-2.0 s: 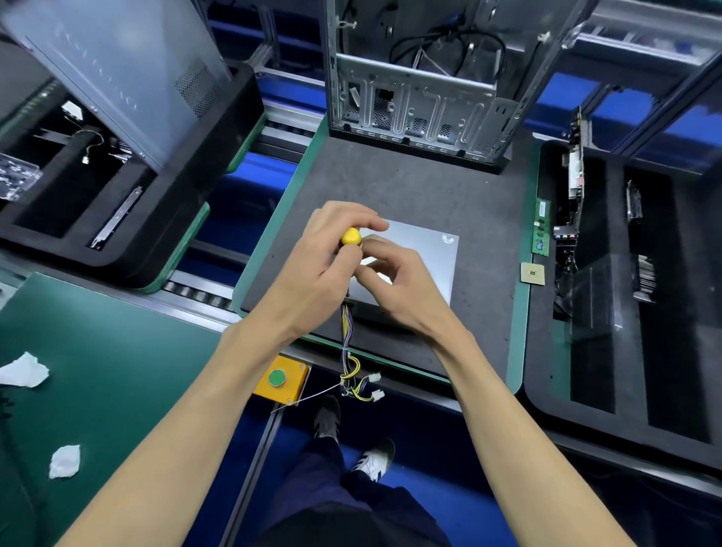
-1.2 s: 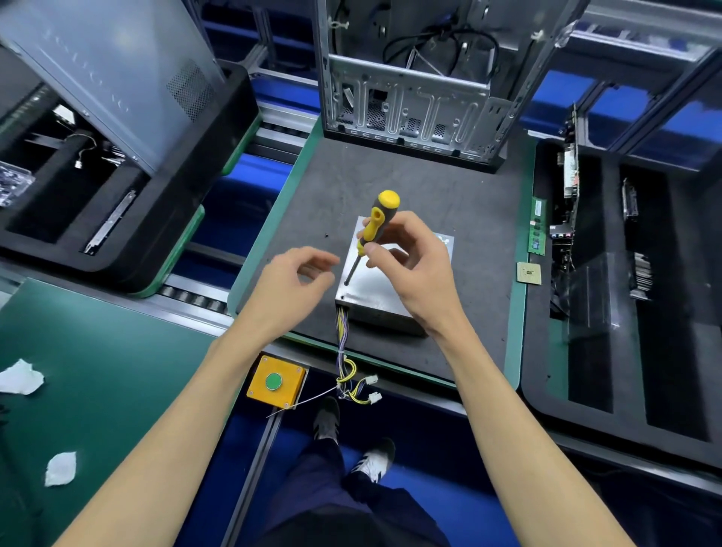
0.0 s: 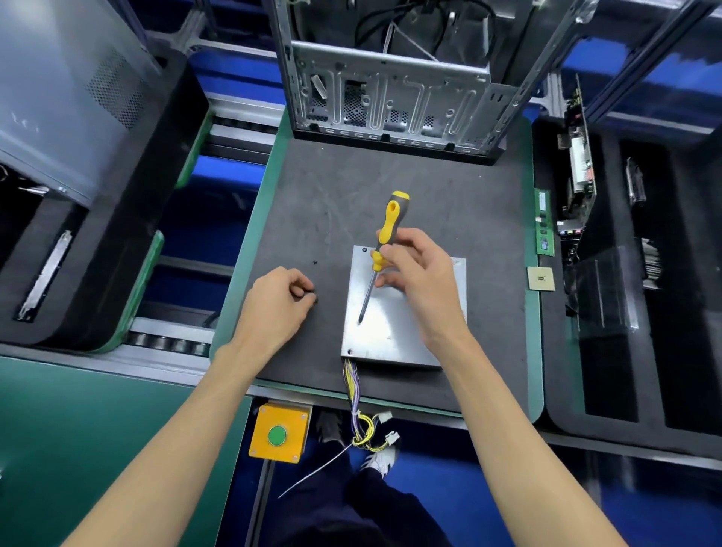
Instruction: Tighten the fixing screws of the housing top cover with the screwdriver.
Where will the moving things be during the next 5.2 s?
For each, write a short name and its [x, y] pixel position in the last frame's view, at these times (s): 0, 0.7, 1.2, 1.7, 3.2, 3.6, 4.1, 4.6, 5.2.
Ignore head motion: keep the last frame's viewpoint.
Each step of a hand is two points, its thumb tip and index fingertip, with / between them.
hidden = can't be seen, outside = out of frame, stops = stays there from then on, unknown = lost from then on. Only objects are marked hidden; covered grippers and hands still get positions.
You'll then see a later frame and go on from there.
yellow and gray screwdriver: [381, 250] [382, 240] [384, 240] [492, 278] [692, 356] [695, 354] [718, 341] outside [595, 313]
small silver screw: hidden hidden hidden hidden hidden hidden [653, 337] [644, 331] [477, 330]
left hand: [311, 297]/[312, 292] [317, 259]/[321, 260] [316, 277]/[325, 275] [328, 243]/[353, 241] [562, 339]/[572, 344] [562, 341]/[566, 346] [645, 337]/[652, 335] [641, 330]/[653, 325] [472, 332]/[477, 329]
right hand: [384, 251]/[378, 241] [386, 238]/[376, 230] [387, 238]/[377, 230] [492, 271]/[473, 263] [690, 352]/[674, 336] [695, 350]/[680, 333] [714, 337]/outside outside [594, 308]/[612, 297]

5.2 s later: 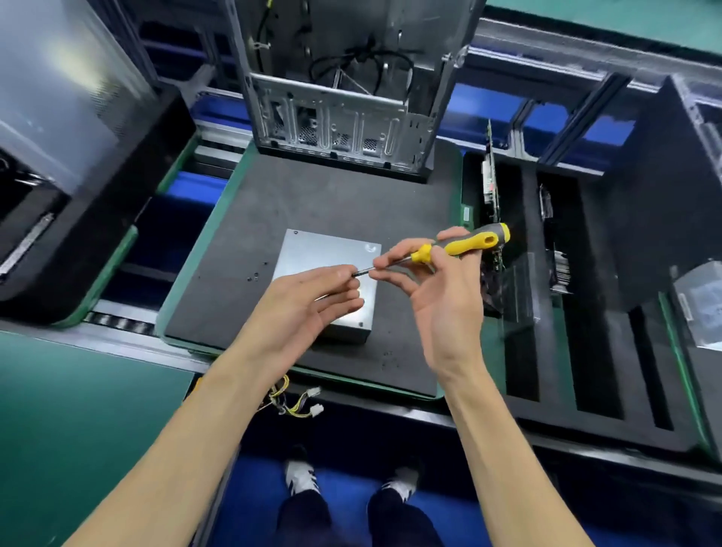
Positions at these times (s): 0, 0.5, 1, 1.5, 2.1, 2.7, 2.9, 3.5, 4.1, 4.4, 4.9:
yellow and gray screwdriver: [429, 253] [340, 237] [267, 254] [243, 267] [236, 280] [224, 263] [228, 270] [214, 269] [229, 267] [214, 266] [219, 266]
small silver screw: [354, 274] [290, 262] [254, 307] [258, 314] hidden hidden hidden hidden hidden hidden hidden
left hand: [348, 273]/[356, 275] [268, 246]/[290, 255] [265, 316]/[267, 308] [250, 307]/[265, 305] [254, 256]/[251, 250] [242, 254]/[258, 217] [262, 262]/[272, 239] [249, 253]/[251, 204] [265, 262]/[270, 237] [245, 253]/[269, 227] [244, 254]/[249, 206]
right hand: [428, 249]/[438, 239] [366, 231]/[370, 225] [286, 262]/[282, 253] [251, 279]/[266, 275] [246, 295]/[252, 264] [254, 281]/[256, 270] [251, 288]/[261, 270] [245, 287]/[247, 270] [241, 286]/[259, 268] [248, 285]/[252, 276] [245, 285]/[251, 277]

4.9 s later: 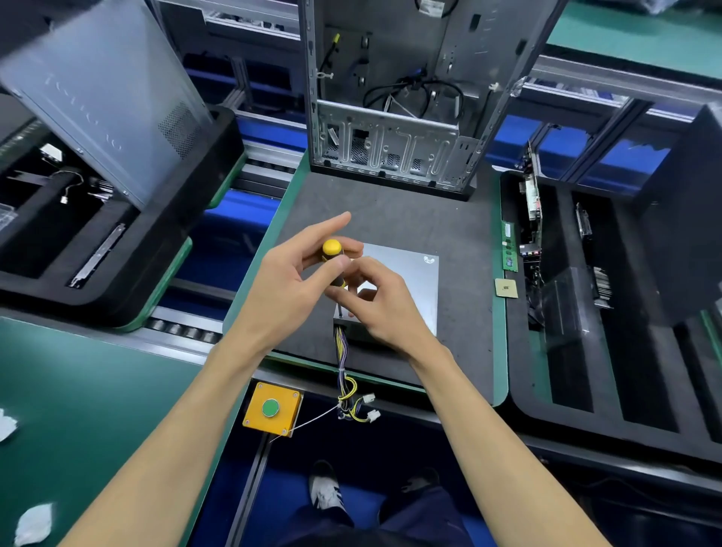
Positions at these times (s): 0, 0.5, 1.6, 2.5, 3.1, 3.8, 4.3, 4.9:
yellow and gray screwdriver: [335, 268] [341, 266] [453, 312] [457, 307] stops
silver power supply with cables: [389, 292] [389, 292] [394, 289] [394, 289] [401, 259] [415, 266] [426, 264] [430, 269]
left hand: [341, 260]/[347, 216] [355, 265]/[354, 231] [377, 272]/[381, 260] [369, 265]/[358, 268] [420, 249]/[386, 224] [426, 358]/[416, 352] [446, 354]/[446, 364] [444, 364]/[443, 355]
right hand: [328, 290]/[336, 283] [332, 283]/[341, 281] [445, 314]/[455, 311] [425, 278]/[424, 277] [423, 236]/[419, 248] [437, 245]/[441, 218] [474, 259]/[467, 271] [427, 324]/[442, 346]

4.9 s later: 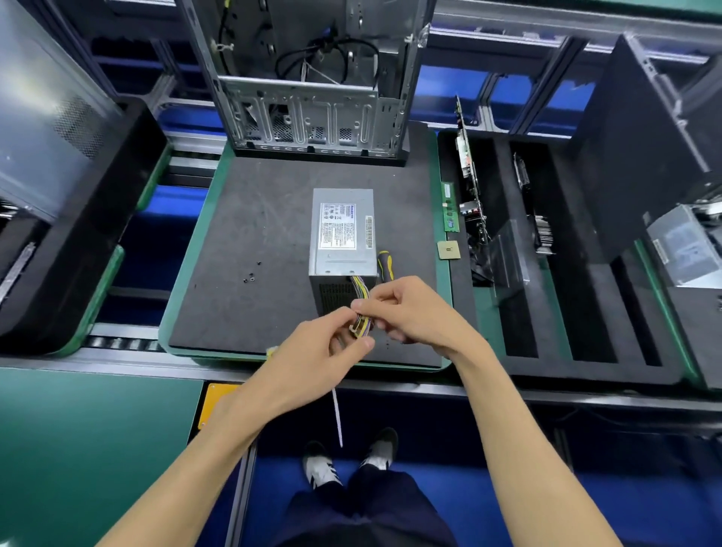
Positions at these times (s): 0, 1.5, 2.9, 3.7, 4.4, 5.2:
silver power supply with cables: [344, 246] [345, 247] [337, 241] [310, 170] [300, 194] [317, 197]
small silver screw: hidden hidden hidden [244, 204] [251, 219] [261, 216]
left hand: [370, 339]/[369, 331] [298, 286]/[299, 296] [370, 253]/[312, 204] [257, 175]/[277, 172] [258, 197]/[274, 201] [280, 196]/[287, 212]
right hand: [351, 301]/[367, 322] [378, 253]/[371, 259] [375, 261]/[367, 266] [320, 299]/[305, 289] [344, 265]/[339, 265] [333, 261]/[321, 255]

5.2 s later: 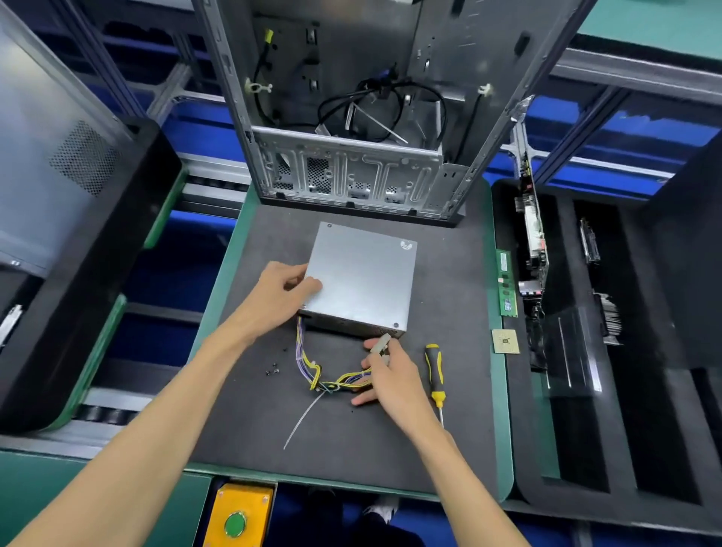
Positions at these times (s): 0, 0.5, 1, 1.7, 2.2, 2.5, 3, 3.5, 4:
yellow and gray screwdriver: [438, 391] [438, 391] [438, 391] [438, 391] [450, 364] [465, 376] [506, 375] [551, 421] hidden
few small dark screws: [272, 370] [270, 368] [269, 367] [257, 350] [250, 334] stops
left hand: [318, 280]/[324, 293] [290, 354]/[284, 346] [277, 371]/[273, 368] [252, 354]/[261, 350] [248, 340]/[255, 337] [250, 332]/[259, 327] [390, 331]/[413, 333] [493, 408]/[508, 420] [464, 406]/[480, 416]
right hand: [373, 353]/[361, 348] [369, 351]/[369, 352] [372, 358]/[373, 358] [391, 372]/[389, 368] [442, 365]/[444, 367] [455, 380]/[473, 362] [502, 375]/[505, 361] [561, 435]/[559, 433] [538, 435]/[532, 430]

